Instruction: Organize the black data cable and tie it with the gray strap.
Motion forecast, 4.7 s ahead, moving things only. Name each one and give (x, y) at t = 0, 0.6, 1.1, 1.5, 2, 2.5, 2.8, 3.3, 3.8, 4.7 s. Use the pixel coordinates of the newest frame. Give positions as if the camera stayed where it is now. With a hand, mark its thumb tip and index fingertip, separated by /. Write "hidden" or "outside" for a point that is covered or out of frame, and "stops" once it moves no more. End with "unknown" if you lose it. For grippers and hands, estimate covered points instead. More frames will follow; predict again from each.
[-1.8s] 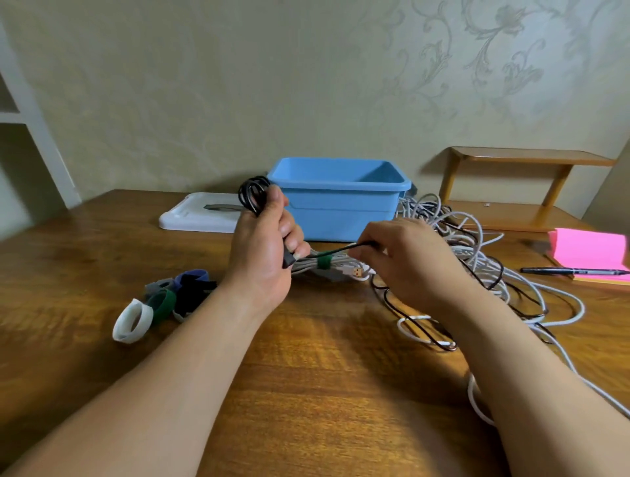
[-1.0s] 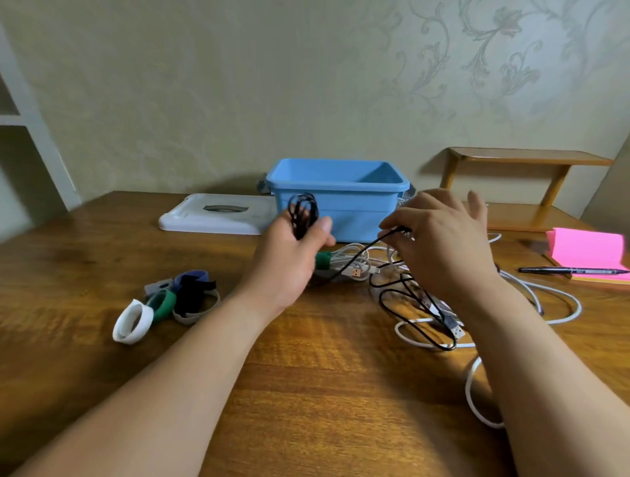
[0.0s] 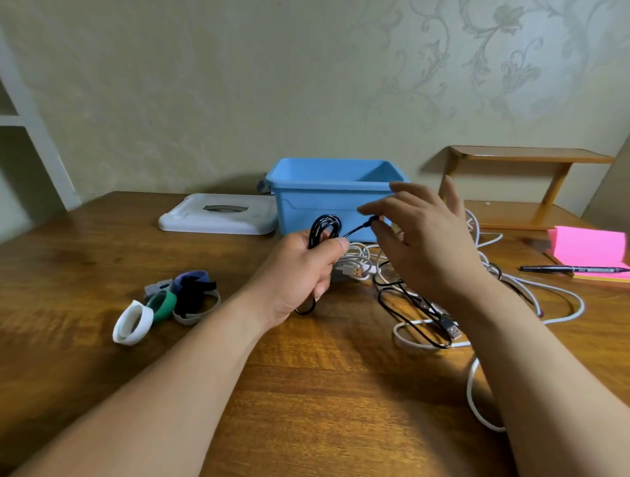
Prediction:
black data cable: (321, 241) (316, 240) (312, 236) (318, 239) (324, 240) (334, 260) (330, 260) (330, 276) (285, 289) (163, 220)
dark gray strap: (200, 285) (200, 285) (200, 285) (200, 285) (200, 285) (200, 285) (200, 285) (200, 285) (200, 285) (251, 239)
off-white strap: (197, 309) (197, 309) (197, 309) (197, 309) (197, 309) (197, 309) (197, 309) (197, 309) (197, 309) (217, 301)
black strap: (190, 299) (190, 299) (190, 299) (190, 299) (190, 299) (190, 299) (190, 299) (190, 299) (190, 299) (253, 277)
left hand: (340, 245)/(322, 261) (337, 218)/(337, 243) (333, 214)/(341, 233) (337, 218)/(346, 252) (362, 232)/(357, 256) (355, 281)/(350, 260) (349, 281)/(336, 258) (342, 287)/(335, 284) (296, 299)/(290, 306) (171, 224)/(190, 246)
right hand: (378, 223)/(366, 209) (352, 221)/(355, 219) (343, 234)/(335, 229) (358, 214)/(349, 207) (349, 230)/(344, 226) (328, 237)/(340, 245) (321, 241)/(333, 257) (320, 248)/(332, 270) (266, 263)/(279, 279) (257, 243)/(248, 249)

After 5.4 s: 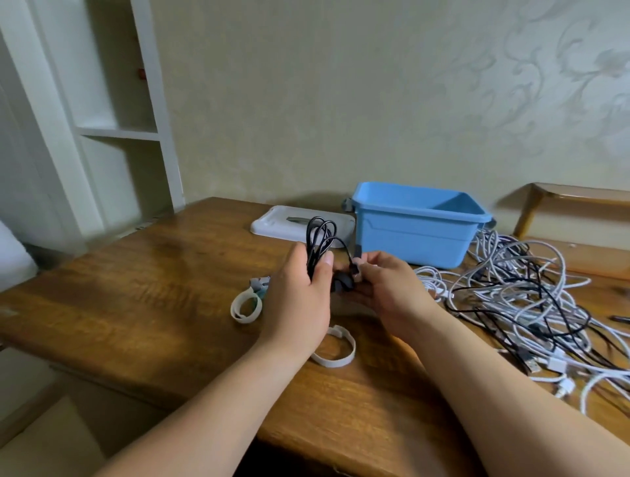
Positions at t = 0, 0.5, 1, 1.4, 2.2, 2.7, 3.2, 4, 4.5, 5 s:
black data cable: (320, 246) (329, 244) (318, 247) (337, 265) (409, 230) (395, 219) (407, 230) (404, 229) (403, 234) (412, 233)
dark gray strap: (356, 258) (354, 254) (385, 255) (403, 245) (421, 240) (398, 227) (399, 245) (394, 234) (394, 241) (402, 239)
black strap: (342, 281) (340, 280) hidden hidden (293, 287) stops
left hand: (328, 251)/(328, 268) (331, 251)/(327, 260) (320, 254)/(317, 265) (343, 272)/(346, 277) (420, 238)/(413, 250) (404, 228)/(403, 232) (392, 228)/(396, 254) (380, 221)/(399, 211) (391, 219)/(406, 243) (406, 247)/(406, 231)
right hand: (357, 262)/(350, 265) (351, 264)/(347, 262) (390, 251)/(385, 251) (408, 241)/(403, 241) (420, 238)/(421, 250) (415, 222)/(403, 235) (402, 240)/(402, 261) (402, 243)/(390, 258) (401, 241)/(397, 251) (410, 236)/(421, 256)

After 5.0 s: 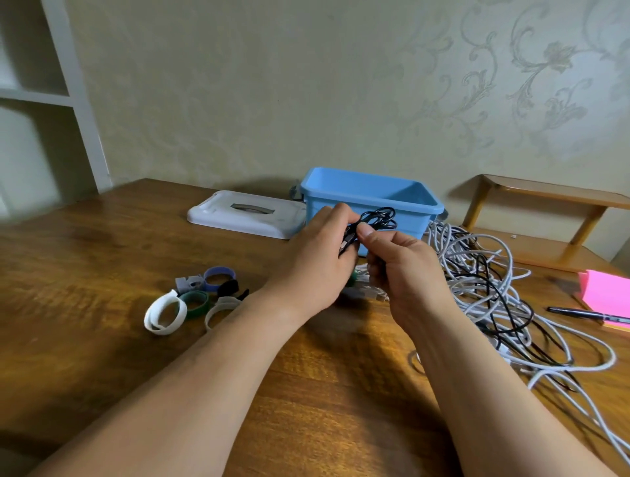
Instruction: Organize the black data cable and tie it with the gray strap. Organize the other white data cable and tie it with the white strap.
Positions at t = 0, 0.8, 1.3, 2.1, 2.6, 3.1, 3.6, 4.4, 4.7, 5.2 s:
black data cable: (362, 226) (359, 209) (354, 213) (356, 210) (364, 217) (361, 211) (432, 194) (344, 270) stops
dark gray strap: (352, 232) (350, 218) (347, 221) (350, 216) (357, 223) (352, 219) (427, 197) hidden hidden hidden
left hand: (356, 241)/(357, 223) (344, 214)/(350, 229) (336, 209)/(366, 228) (339, 206)/(360, 223) (345, 206)/(361, 253) (341, 207)/(360, 225) (294, 191)/(312, 208) (332, 273)/(346, 240) (341, 266)/(348, 218) (425, 319)/(437, 303)
right hand: (360, 229)/(371, 252) (360, 226)/(354, 236) (354, 227)/(344, 226) (358, 224)/(351, 226) (360, 224)/(357, 240) (355, 226)/(346, 239) (425, 205)/(416, 192) (349, 281)/(338, 259) (360, 255)/(356, 230) (509, 284)/(488, 278)

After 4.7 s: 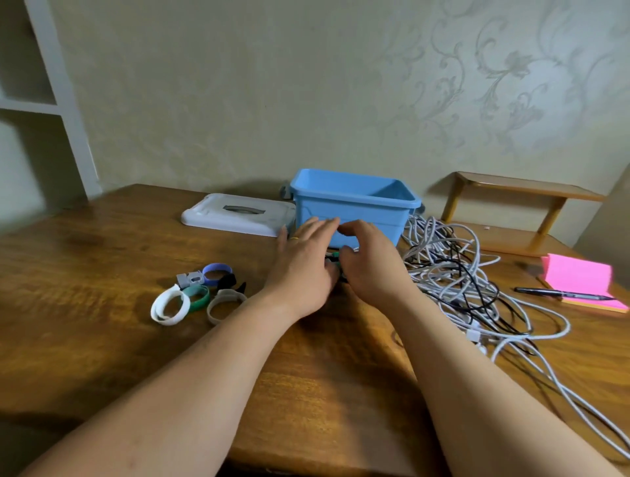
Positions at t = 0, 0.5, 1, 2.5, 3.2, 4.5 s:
white data cable: hidden (487, 381) (518, 363) (357, 236) (340, 244) (349, 249)
left hand: (330, 257)/(334, 214) (405, 298)/(414, 284) (490, 403)/(471, 393) (346, 246)/(356, 207) (359, 217)/(356, 237) (378, 244)/(371, 252)
right hand: (347, 247)/(342, 225) (474, 264)/(456, 260) (527, 373)/(530, 355) (363, 240)/(359, 234) (349, 239)/(347, 241) (365, 245)/(371, 237)

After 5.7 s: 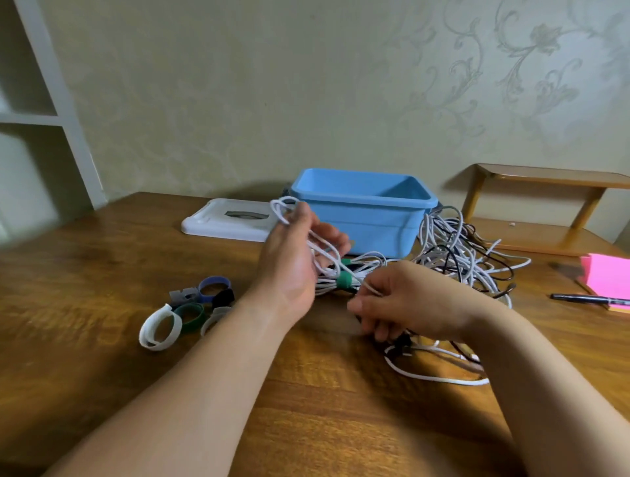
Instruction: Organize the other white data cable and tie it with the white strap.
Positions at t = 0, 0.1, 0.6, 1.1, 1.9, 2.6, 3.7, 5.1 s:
white data cable: (307, 236) (300, 241) (358, 269) (342, 262) (293, 232) (362, 279) (314, 238) (269, 213)
left hand: (306, 207)/(323, 224) (295, 202)/(309, 222) (390, 250)/(374, 275) (365, 243)/(372, 267) (302, 203)/(313, 214) (390, 282)/(396, 286) (347, 214)/(333, 244) (294, 205)/(299, 215)
right hand: (350, 300)/(364, 313) (363, 309)/(379, 322) (406, 272)/(408, 286) (391, 253)/(397, 269) (365, 313)/(376, 319) (385, 278)/(389, 289) (387, 263)/(390, 269) (395, 270)/(419, 283)

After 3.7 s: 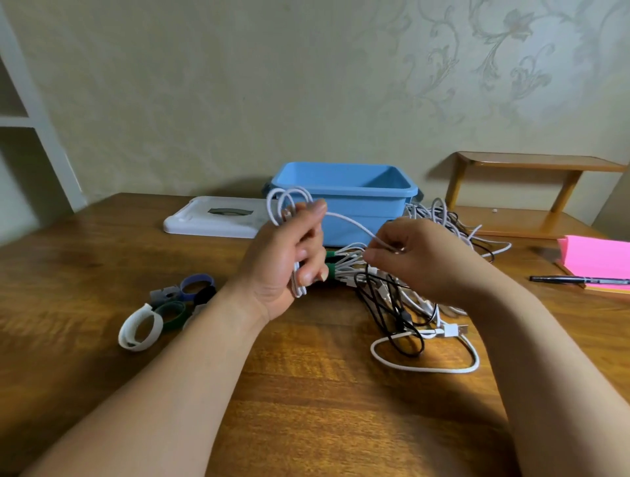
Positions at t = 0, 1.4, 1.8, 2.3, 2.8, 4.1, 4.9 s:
white data cable: (293, 231) (247, 208) (351, 254) (308, 231) (305, 233) (349, 246) (296, 224)
left hand: (324, 205)/(311, 235) (272, 199)/(278, 208) (367, 257)/(372, 264) (331, 219)/(324, 243) (346, 210)/(332, 234) (363, 261)/(374, 252) (320, 211)/(317, 234)
right hand: (367, 252)/(371, 259) (376, 259)/(399, 271) (372, 236)/(374, 250) (374, 233)/(390, 255) (365, 228)/(369, 252) (363, 243)/(369, 253) (382, 215)/(381, 225)

